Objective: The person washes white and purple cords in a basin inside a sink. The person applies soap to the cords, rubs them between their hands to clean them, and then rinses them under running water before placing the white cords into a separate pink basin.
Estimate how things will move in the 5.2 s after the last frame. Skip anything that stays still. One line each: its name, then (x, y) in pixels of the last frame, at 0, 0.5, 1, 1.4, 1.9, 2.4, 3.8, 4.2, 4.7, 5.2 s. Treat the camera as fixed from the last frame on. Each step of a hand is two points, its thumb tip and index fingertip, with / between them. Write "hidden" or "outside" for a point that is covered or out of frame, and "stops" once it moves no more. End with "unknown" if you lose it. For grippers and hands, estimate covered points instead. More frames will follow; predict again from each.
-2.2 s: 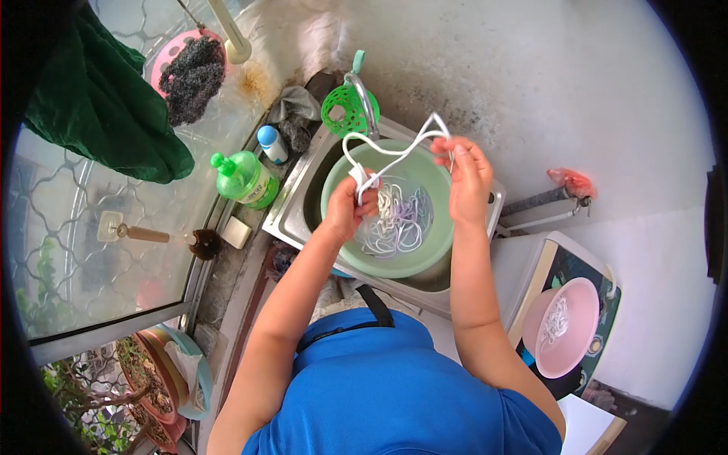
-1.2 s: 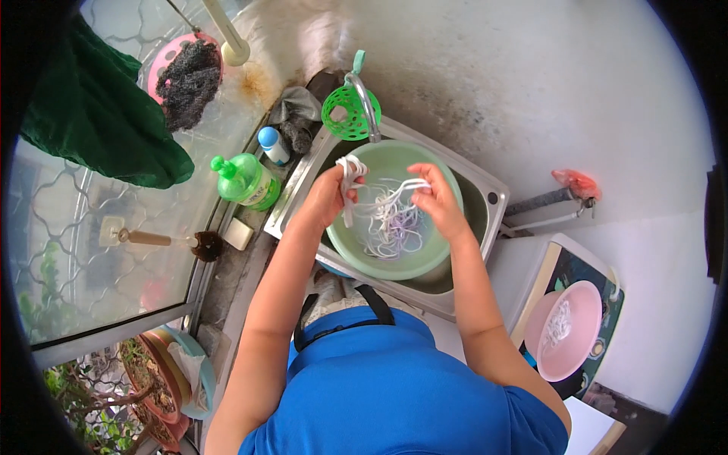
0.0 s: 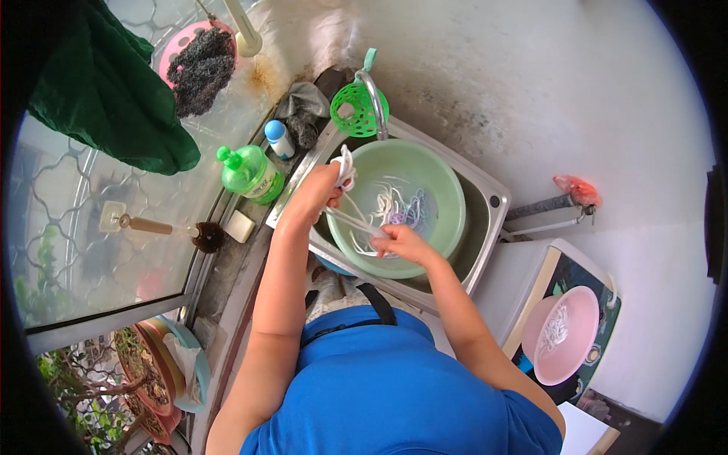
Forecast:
bundle of white cords: (345, 176) (363, 202) (307, 217) (250, 258) (239, 274) (240, 269) (333, 180) (336, 184) (336, 186) (365, 203)
cream soap bar: (240, 226) (240, 226) (240, 226) (240, 226) (239, 228) (237, 226) (345, 180) (353, 172) (346, 197) (390, 217)
left hand: (345, 164)/(347, 186) (360, 188)/(378, 189) (307, 202)/(319, 201) (233, 246)/(248, 248) (228, 269)/(238, 264) (230, 262)/(237, 259) (339, 176)/(361, 170) (347, 176)/(371, 170) (350, 181)/(374, 173) (361, 177)/(372, 189)
right hand: (374, 244)/(370, 241) (371, 198)/(371, 198) (317, 230)/(312, 225) (260, 226)/(261, 217) (242, 239)/(246, 206) (243, 239)/(245, 213) (332, 192)/(354, 160) (337, 177)/(363, 149) (338, 205)/(349, 178) (410, 198)/(383, 197)

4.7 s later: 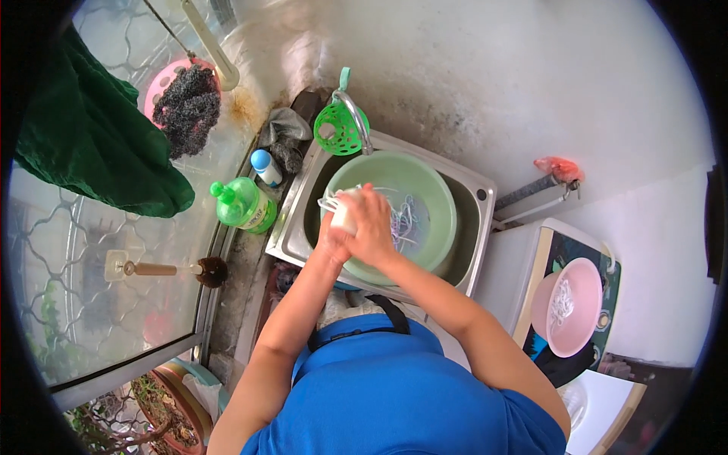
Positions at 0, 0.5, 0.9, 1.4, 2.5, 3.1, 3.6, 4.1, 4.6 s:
bundle of white cords: (332, 205) (361, 217) (370, 228) (343, 202) (385, 203) (386, 224) (372, 224) (356, 220) (365, 231)
cream soap bar: (345, 214) (387, 227) (390, 191) (357, 218) (411, 191) (413, 224) (391, 200) (371, 211) (376, 215)
left hand: (345, 199)/(367, 187) (355, 193)/(367, 203) (363, 211)/(372, 214) (341, 196)/(360, 183) (370, 195)/(392, 189) (372, 195)/(385, 197) (362, 201)/(386, 197) (350, 196)/(377, 187) (362, 205)/(390, 195)
right hand: (338, 223)/(345, 196) (403, 206)/(377, 209) (415, 171)/(384, 163) (340, 228)/(352, 199) (394, 187)/(409, 176) (429, 205)/(401, 202) (372, 201)/(391, 185) (355, 214)/(373, 192) (361, 215)/(377, 196)

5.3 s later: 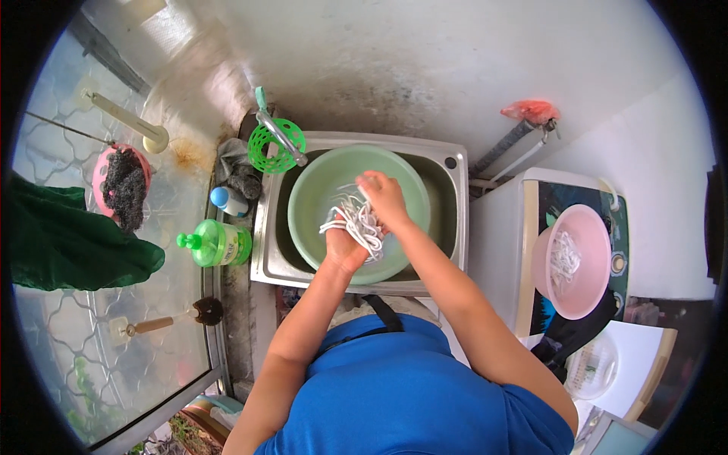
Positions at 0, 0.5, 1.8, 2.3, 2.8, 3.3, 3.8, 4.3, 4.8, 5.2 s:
bundle of white cords: (358, 223) (376, 219) (362, 202) (345, 206) (333, 207) (347, 194) (343, 218) (356, 213) (355, 205) (361, 205)
cream soap bar: (366, 191) (513, 167) (553, 194) stops
left hand: (341, 206)/(369, 199) (372, 196)/(374, 215) (366, 196)/(380, 191) (333, 201)/(350, 189) (340, 211)/(360, 202) (330, 205)/(367, 197) (330, 208)/(352, 197) (349, 210)/(367, 201) (345, 207)/(365, 198) (344, 204)/(368, 197)
right hand: (359, 180)/(367, 175) (501, 168)/(521, 158) (381, 194)/(386, 196) (333, 224)/(340, 225) (343, 204)/(349, 209) (356, 186)/(361, 190) (325, 243)/(335, 230) (345, 203)/(355, 203) (355, 197)/(365, 196) (360, 187)/(366, 194)

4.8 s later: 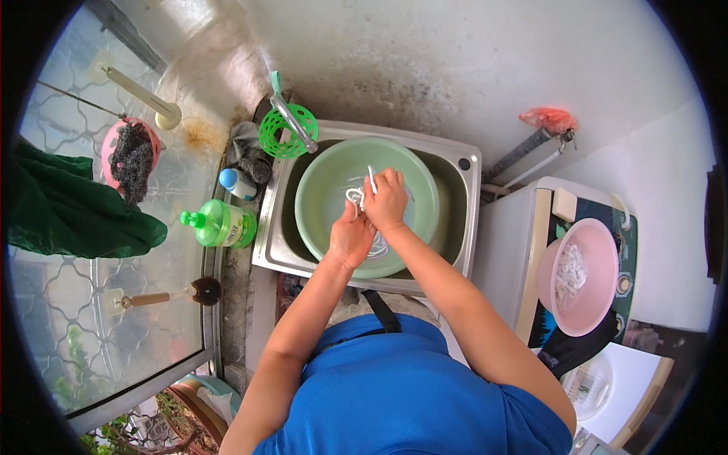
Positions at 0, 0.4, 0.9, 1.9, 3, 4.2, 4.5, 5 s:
bundle of white cords: (359, 198) (366, 199) (346, 219) (354, 213) (342, 216) (372, 198) (360, 208) (346, 206)
left hand: (349, 199)/(370, 192) (348, 196)/(373, 191) (338, 199)/(366, 192) (340, 196)/(364, 190) (333, 199)/(358, 184) (358, 202)/(380, 198) (357, 214)/(372, 206) (349, 205)/(369, 199)
right hand: (360, 189)/(370, 189) (366, 180)/(371, 188) (346, 203)/(349, 204) (334, 224)/(339, 217) (349, 204)/(349, 195) (374, 194)/(379, 196) (356, 205)/(363, 205) (349, 199)/(359, 203)

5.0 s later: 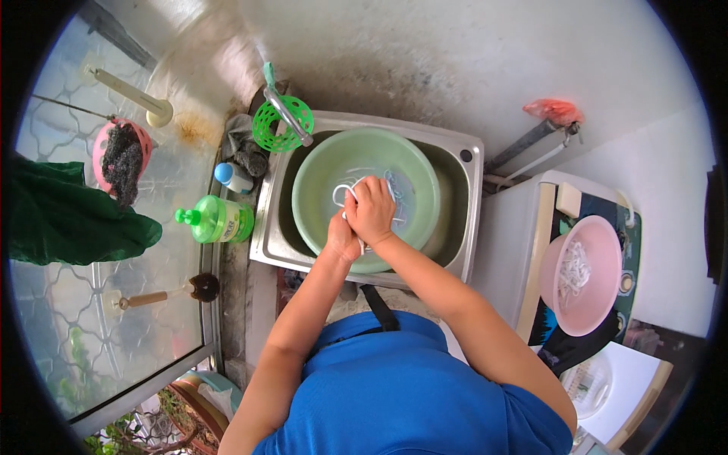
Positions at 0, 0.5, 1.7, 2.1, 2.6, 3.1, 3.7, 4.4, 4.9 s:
bundle of white cords: (346, 199) (344, 195) (332, 210) (345, 217) (343, 218) (346, 228) (383, 209) (399, 200) (348, 184)
left hand: (348, 198)/(369, 192) (342, 194)/(365, 188) (323, 209)/(336, 211) (342, 191)/(352, 209) (334, 193)/(348, 199) (334, 206)/(339, 221) (382, 210)/(374, 206) (378, 206)/(363, 196) (371, 224)/(367, 217)
right hand: (348, 193)/(359, 196) (351, 189)/(362, 197) (323, 223)/(340, 231) (351, 196)/(359, 210) (345, 197)/(354, 211) (335, 226)/(339, 232) (383, 205)/(377, 211) (412, 173)/(404, 190) (358, 174)/(364, 168)

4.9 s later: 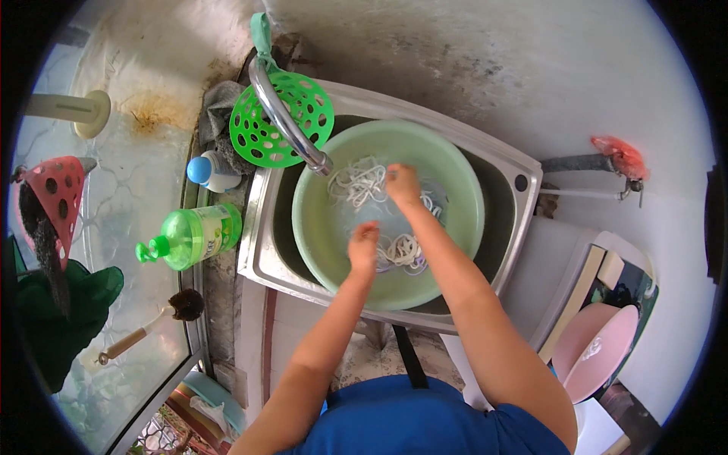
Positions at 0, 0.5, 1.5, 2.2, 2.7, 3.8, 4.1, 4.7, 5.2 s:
bundle of white cords: (363, 182) (352, 189) (366, 184) (352, 204) (351, 192) (448, 244) (424, 252) (437, 278) (463, 266)
left hand: (385, 237)/(381, 224) (339, 193)/(357, 187) (328, 202)/(340, 205) (334, 199)/(353, 190) (330, 193)/(346, 189) (463, 290)/(451, 263) (435, 286)/(419, 280) (447, 279)/(445, 261) (472, 276)/(458, 253)
right hand: (377, 172)/(384, 163) (360, 195)/(359, 180) (370, 189)/(364, 173) (356, 188)/(367, 192) (360, 206)/(354, 193) (471, 209)/(440, 197) (448, 228)/(393, 226) (449, 240)/(426, 237) (466, 246)/(441, 250)

